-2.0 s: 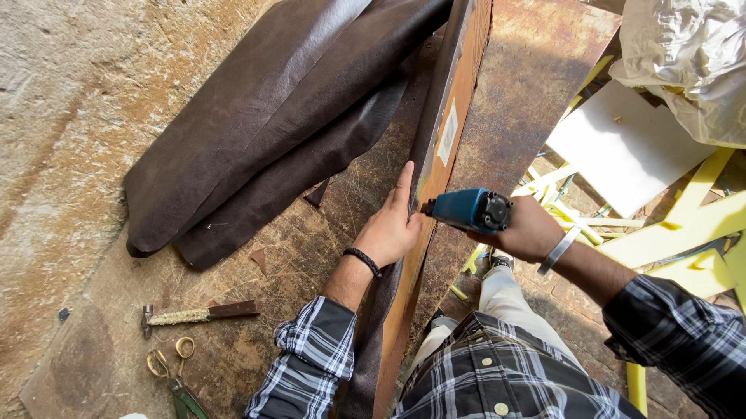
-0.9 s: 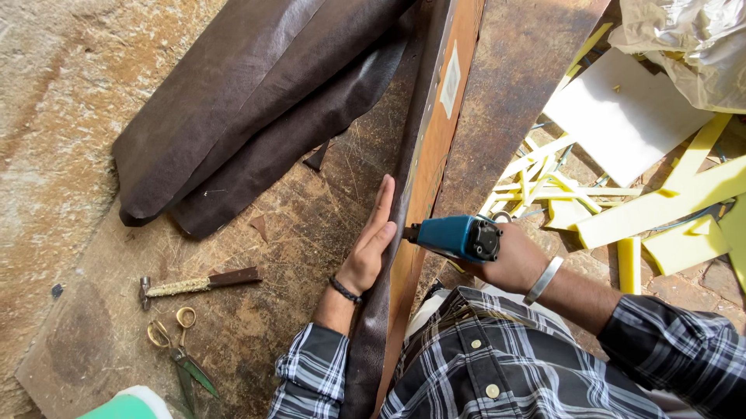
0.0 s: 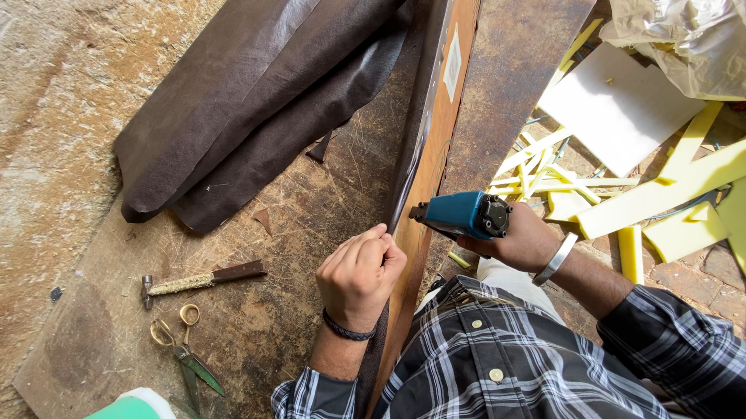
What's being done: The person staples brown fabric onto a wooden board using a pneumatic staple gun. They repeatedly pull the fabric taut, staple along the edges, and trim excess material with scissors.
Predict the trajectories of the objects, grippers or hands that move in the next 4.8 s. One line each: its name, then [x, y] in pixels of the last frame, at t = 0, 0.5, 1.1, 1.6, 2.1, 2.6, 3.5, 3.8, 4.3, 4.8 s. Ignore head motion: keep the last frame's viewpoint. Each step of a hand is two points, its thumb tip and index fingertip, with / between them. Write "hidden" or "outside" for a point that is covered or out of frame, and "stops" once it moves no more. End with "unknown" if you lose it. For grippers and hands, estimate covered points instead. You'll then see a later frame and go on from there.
blue pneumatic staple gun: [464, 216] [469, 224] [475, 181] [463, 181] [458, 274] [470, 237] [442, 289] [434, 289] [445, 268] [425, 268]
pointed plywood board covered in brown fabric: [420, 186] [421, 171] [420, 169] [424, 172] [415, 185] [418, 189] [407, 194] [395, 195] [398, 182] [408, 180]
left hand: [383, 236]/[382, 248] [366, 184]/[395, 156] [414, 210]/[395, 152] [414, 221]/[394, 154] [372, 261]/[380, 219] [405, 266]/[382, 209] [340, 301]/[367, 266] [357, 299]/[351, 258] [376, 307]/[350, 251] [382, 304]/[357, 241]
right hand: [463, 247]/[469, 233] [467, 253]/[468, 236] [482, 211]/[495, 204] [472, 212]/[481, 201] [476, 292]/[468, 272] [465, 268]/[471, 253] [457, 308]/[453, 289] [450, 310]/[445, 282] [437, 298]/[444, 283] [433, 297]/[453, 284]

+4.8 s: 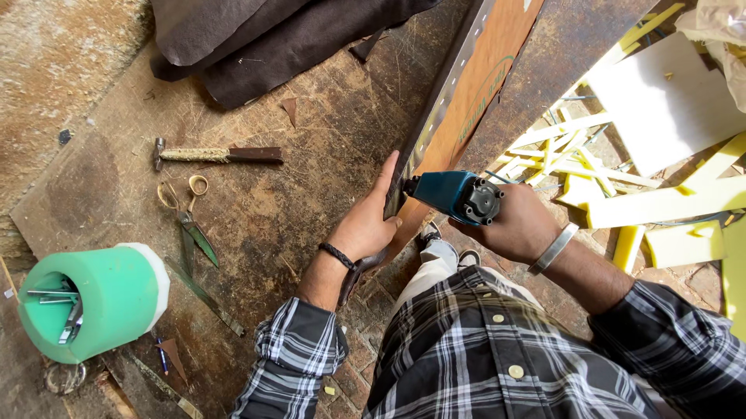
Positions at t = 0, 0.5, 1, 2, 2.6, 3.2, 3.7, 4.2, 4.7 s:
blue pneumatic staple gun: [455, 196] [446, 215] [412, 259] [445, 212] [462, 233] [539, 181] [584, 135] [569, 129] [514, 144]
pointed plywood board covered in brown fabric: [466, 99] [467, 97] [433, 122] [437, 108] [470, 83] [510, 36] [489, 56] [446, 190] [452, 191]
left hand: [398, 221]/[391, 151] [382, 248]/[380, 203] [371, 280]/[361, 206] [352, 275]/[347, 208] [362, 253]/[363, 216] [399, 157]/[374, 141] [378, 114]/[372, 137] [307, 117]/[302, 145] [372, 211]/[348, 214]
right hand: [455, 225]/[477, 219] [438, 248]/[452, 238] [400, 286]/[425, 283] [416, 241]/[430, 232] [438, 258]/[455, 256] [526, 200]/[536, 199] [591, 154]/[601, 162] [570, 148]/[581, 154] [521, 163]/[536, 157]

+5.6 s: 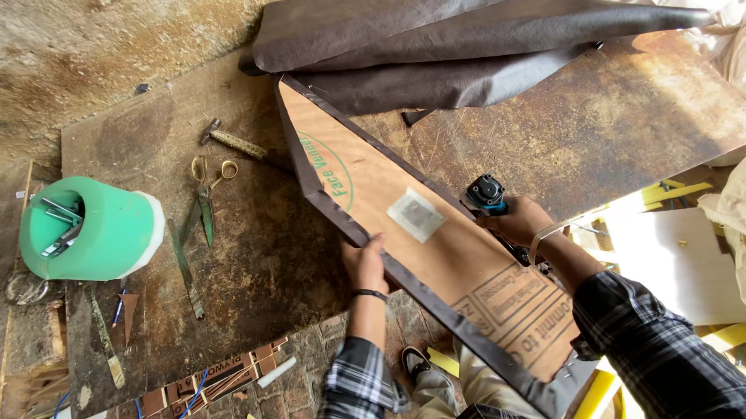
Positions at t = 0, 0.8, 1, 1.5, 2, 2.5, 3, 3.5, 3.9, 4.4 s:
blue pneumatic staple gun: [487, 200] [463, 201] [465, 205] [528, 176] [554, 180] [563, 195] [563, 195] [553, 188] [550, 140] [539, 143]
pointed plywood board covered in brown fabric: [420, 233] [293, 295] [287, 313] [378, 244] [418, 182] [437, 195] [432, 190] [414, 191] stops
left hand: [383, 236]/[363, 222] [265, 291]/[252, 261] [262, 339]/[240, 294] [341, 288]/[337, 231] [407, 209]/[401, 163] [509, 110]/[509, 122] [506, 132]/[506, 125] [491, 142]/[506, 116] stops
right hand: [479, 222]/[495, 219] [460, 219]/[462, 206] [465, 225]/[466, 200] [519, 195]/[535, 166] [517, 168]/[527, 160] [520, 141]/[504, 151] [514, 142]/[504, 143] [527, 196]/[558, 166] [541, 130]/[542, 138] [529, 137]/[536, 145]

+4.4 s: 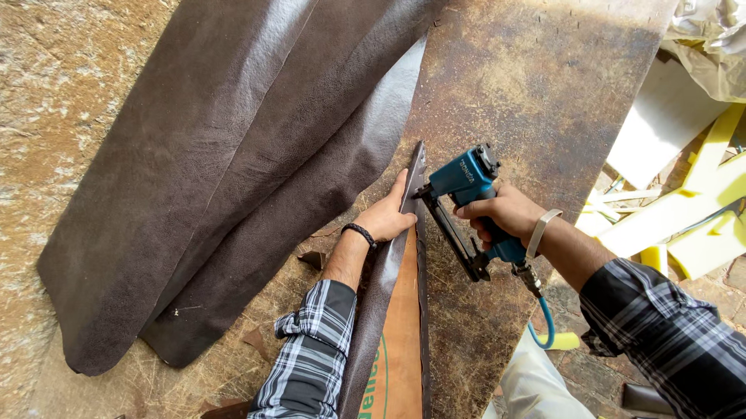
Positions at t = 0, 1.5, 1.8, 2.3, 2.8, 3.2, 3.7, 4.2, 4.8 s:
blue pneumatic staple gun: [472, 206] [507, 225] [507, 225] [472, 230] [471, 254] [464, 290] [460, 373] [476, 307] [469, 338]
pointed plywood board covered in brown fabric: [390, 347] [417, 387] [408, 389] [392, 379] [396, 392] [394, 408] outside outside outside
left hand: [412, 221]/[400, 166] [433, 253]/[403, 220] [417, 279]/[392, 228] [404, 274]/[386, 218] [404, 281]/[387, 223] [412, 302]/[382, 229] [378, 318]/[387, 283] [406, 347]/[390, 281] [418, 355]/[395, 278]
right hand: [459, 214]/[472, 216] [439, 256]/[421, 260] [444, 253]/[457, 240] [464, 238]/[474, 239] [467, 261]/[465, 259] [463, 303]/[469, 297] [478, 394]/[481, 381] [488, 325]/[481, 310] [480, 354]/[483, 336]

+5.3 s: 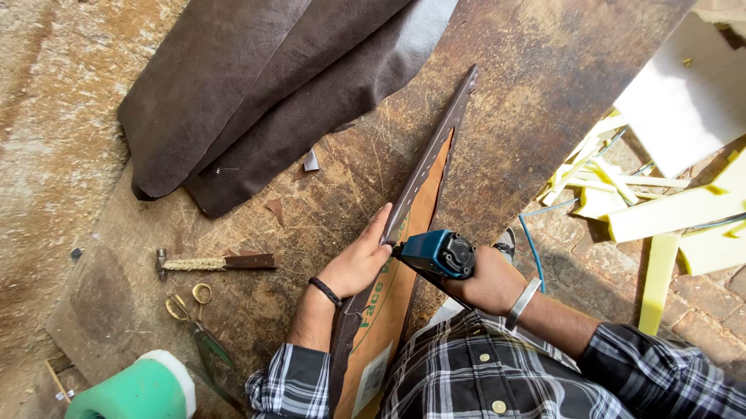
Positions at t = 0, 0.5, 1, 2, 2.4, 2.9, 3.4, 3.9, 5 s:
blue pneumatic staple gun: [436, 257] [458, 226] [449, 252] [412, 304] [426, 317] [469, 261] [453, 253] [478, 246] [412, 226]
pointed plywood board covered in brown fabric: [375, 312] [382, 312] [378, 322] [377, 314] [374, 314] [378, 287] [379, 284] [378, 285] [369, 289]
left hand: [388, 242]/[385, 198] [390, 249]/[390, 195] [406, 245]/[397, 199] [396, 219]/[395, 192] [397, 221]/[401, 197] [357, 212]/[356, 205] [339, 236]/[340, 239] [342, 233]/[338, 231] [346, 242]/[338, 240]
right hand: [448, 285]/[460, 279] [462, 249]/[466, 241] [450, 280]/[454, 271] [439, 323]/[434, 303] [450, 325]/[424, 289] [476, 290]/[491, 289] [463, 282]/[476, 271] [481, 276]/[494, 268] [429, 248]/[440, 235]

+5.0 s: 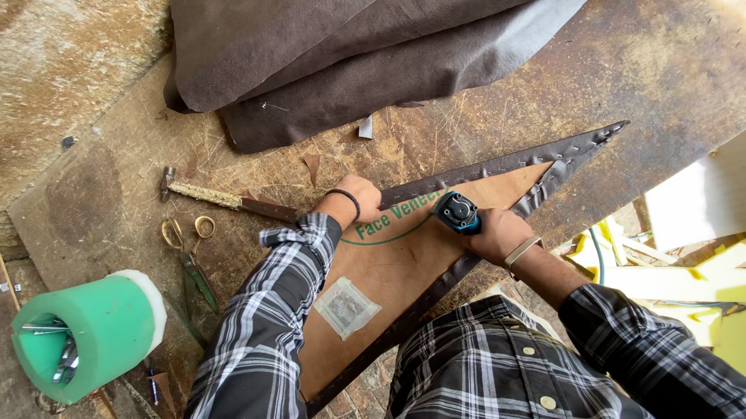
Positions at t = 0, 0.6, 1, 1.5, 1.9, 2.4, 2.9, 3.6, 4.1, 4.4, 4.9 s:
blue pneumatic staple gun: [458, 214] [460, 215] [529, 189] [663, 197] [616, 205] [437, 197] [390, 195] [371, 201] [471, 200] [579, 190] [655, 140]
left hand: [372, 216]/[364, 212] [345, 165]/[330, 151] [492, 222]/[474, 180] [625, 257]/[610, 206] [587, 221]/[592, 210] [420, 234]/[426, 249] [412, 254]/[416, 259] [413, 264]/[413, 268] [410, 255]/[413, 260] [411, 233]/[410, 238] [515, 209]/[482, 151]
right hand: [466, 241]/[477, 232] [466, 238]/[474, 227] [535, 195]/[513, 190] [669, 203]/[644, 184] [626, 215]/[594, 200] [430, 221]/[441, 210] [389, 209]/[403, 213] [374, 217]/[386, 220] [460, 221]/[471, 215] [564, 206]/[578, 213] [640, 159]/[651, 165]

